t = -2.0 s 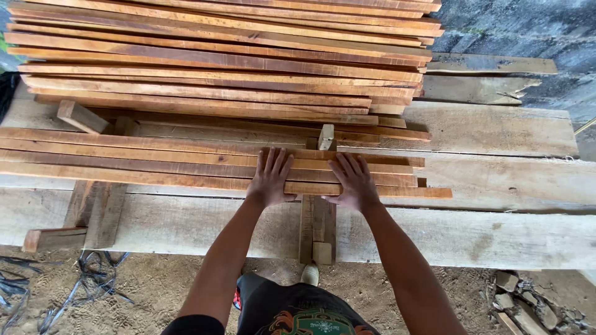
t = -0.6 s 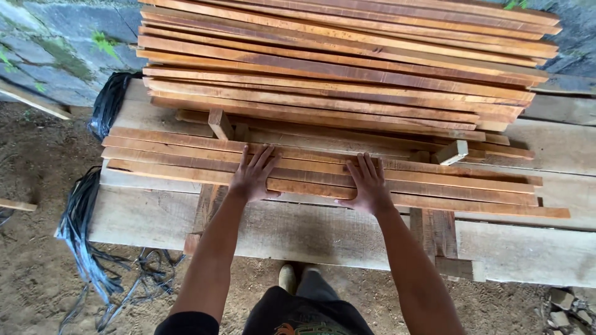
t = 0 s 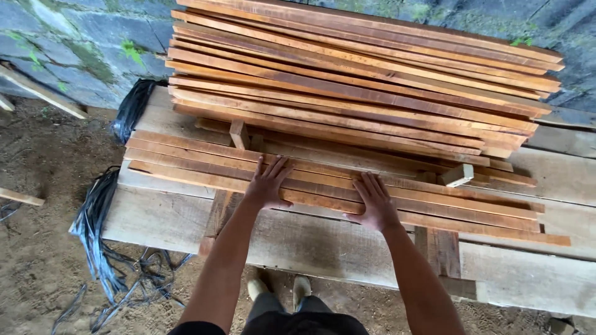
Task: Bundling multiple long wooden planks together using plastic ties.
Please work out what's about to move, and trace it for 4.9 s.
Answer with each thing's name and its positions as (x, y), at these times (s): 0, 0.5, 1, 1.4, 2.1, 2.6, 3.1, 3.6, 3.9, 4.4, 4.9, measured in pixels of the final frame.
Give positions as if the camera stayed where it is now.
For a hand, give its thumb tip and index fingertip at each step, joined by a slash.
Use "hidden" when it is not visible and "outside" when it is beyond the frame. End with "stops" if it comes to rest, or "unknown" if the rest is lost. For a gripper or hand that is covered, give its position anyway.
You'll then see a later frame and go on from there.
long orange wooden plank stack: (345, 205) (345, 205) (345, 205) (345, 205) (345, 205) (333, 209) (326, 211) (313, 207) (297, 209) stops
long brownish wooden plank stack: (331, 190) (331, 190) (331, 190) (331, 190) (331, 190) (331, 190) (331, 190) (331, 190) (331, 190) (329, 197) (317, 195)
left hand: (291, 208)/(293, 167) (257, 204)/(268, 171) (215, 194)/(218, 166) (215, 193)/(217, 166) (154, 189)/(135, 165) (154, 188)/(141, 165) (155, 188)/(144, 165) (153, 188)/(143, 167) (149, 186)/(142, 166) (140, 177)/(130, 156) (139, 175)/(134, 158)
right hand: (346, 215)/(352, 180) (315, 215)/(331, 171) (243, 201)/(253, 164) (241, 200)/(249, 167) (238, 200)/(240, 180) (237, 197)/(235, 182) (232, 195)/(232, 189) (233, 194)/(231, 181) (225, 193)/(231, 182) (221, 185)/(225, 172) (228, 182)/(231, 172)

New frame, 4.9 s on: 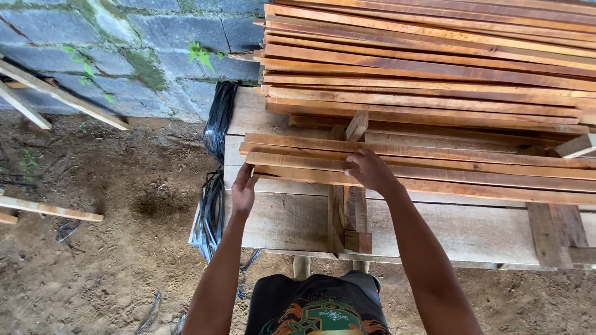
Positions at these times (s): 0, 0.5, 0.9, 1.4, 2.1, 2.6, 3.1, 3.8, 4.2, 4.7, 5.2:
left hand: (258, 177)/(248, 160) (262, 180)/(250, 161) (263, 179)/(254, 163) (264, 177)/(255, 161) (249, 161)/(239, 143) (244, 168)/(238, 147) (255, 169)/(254, 152) (260, 166)/(259, 140) (250, 162)/(252, 146) (247, 149)/(245, 135) (250, 150)/(247, 135)
right hand: (350, 172)/(348, 162) (352, 174)/(350, 163) (355, 174)/(353, 162) (351, 173)/(352, 163) (335, 164)/(337, 147) (345, 160)/(343, 149) (351, 162)/(348, 151) (346, 162)/(346, 152) (345, 158)/(350, 147) (342, 153)/(352, 143) (343, 149)/(349, 139)

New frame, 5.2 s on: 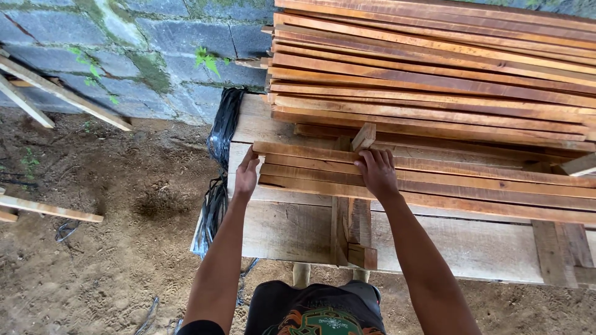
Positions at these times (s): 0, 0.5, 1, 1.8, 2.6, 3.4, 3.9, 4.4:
left hand: (259, 159)/(255, 144) (255, 158)/(253, 143) (261, 160)/(252, 141) (263, 156)/(264, 146) (265, 160)/(266, 141) (296, 166)/(293, 146) (326, 174)/(299, 153) (401, 206)/(404, 160)
right hand: (353, 162)/(359, 152) (311, 158)/(311, 140) (300, 154)/(306, 143) (308, 154)/(316, 144) (314, 151)/(321, 146) (315, 161)/(320, 140) (377, 207)/(378, 172) (461, 208)/(466, 168)

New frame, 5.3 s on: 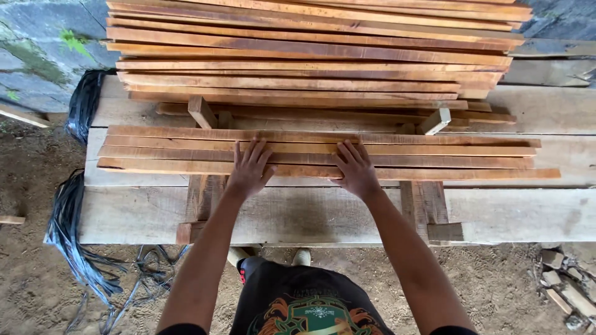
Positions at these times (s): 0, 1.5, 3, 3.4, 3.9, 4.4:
long orange wooden plank stack: (326, 172) (333, 180) (332, 189) (334, 193) (333, 208) (340, 212)
left hand: (276, 168)/(271, 150) (275, 180)/(272, 168) (272, 198)/(275, 184) (255, 199)/(257, 180) (247, 215)/(247, 202) (255, 212)/(251, 213)
right hand: (330, 177)/(332, 154) (401, 172)/(393, 171) (385, 199)/(392, 186) (389, 203)/(388, 183) (391, 218)/(390, 207) (386, 211)/(392, 209)

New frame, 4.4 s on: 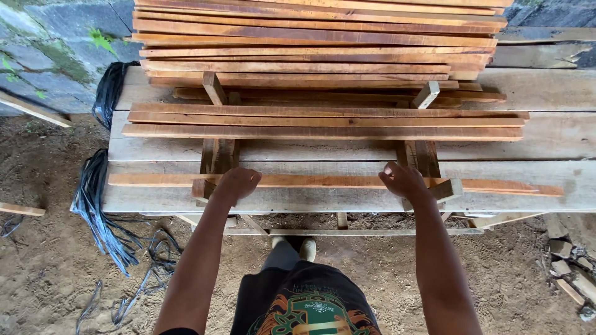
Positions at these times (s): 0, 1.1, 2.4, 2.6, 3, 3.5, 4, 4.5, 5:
long brownish wooden plank stack: (322, 133) (331, 130) (334, 136) (335, 134) (334, 136) (340, 142) (338, 160) (339, 161) (342, 158)
left hand: (259, 175)/(255, 179) (280, 135)/(276, 128) (275, 149)/(276, 133) (274, 150)/(276, 133) (274, 157)/(272, 144) (282, 145)/(272, 142) (280, 158)/(270, 165) (274, 156)/(271, 162) (268, 149)/(266, 161)
right hand: (380, 175)/(387, 176) (427, 124)/(408, 131) (390, 133)/(391, 126) (374, 143)/(378, 130) (372, 155)/(382, 142) (379, 147)/(387, 148) (383, 162)/(387, 167) (385, 156)/(389, 164) (389, 154)/(390, 161)

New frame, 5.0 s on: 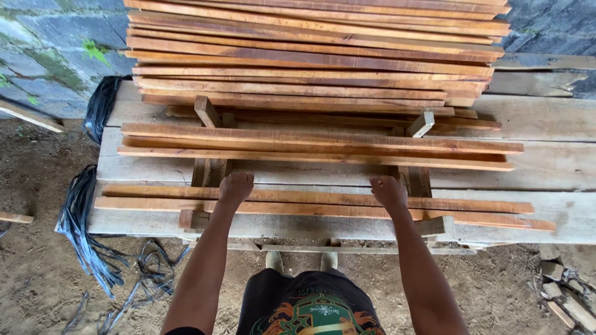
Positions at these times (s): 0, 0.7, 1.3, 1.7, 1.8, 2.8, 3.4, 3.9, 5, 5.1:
long knotted orange plank stack: (315, 158) (314, 155) (315, 154) (319, 159) (319, 158) (321, 160) (319, 170) (320, 183) (316, 187) (313, 183)
left hand: (248, 174)/(246, 185) (238, 153)/(236, 160) (257, 153)/(257, 155) (266, 157)/(266, 147) (266, 158)/(265, 150) (262, 166)/(265, 155) (269, 176)/(260, 164) (264, 175)/(257, 179) (255, 174)/(252, 178) (254, 168)/(250, 174)
right hand: (372, 181)/(373, 188) (388, 154)/(388, 157) (385, 152)/(376, 159) (390, 158)/(380, 156) (390, 159)/(381, 155) (354, 169)/(363, 154) (351, 172)/(365, 163) (353, 184)/(363, 183) (359, 175)/(364, 185) (360, 172)/(367, 182)

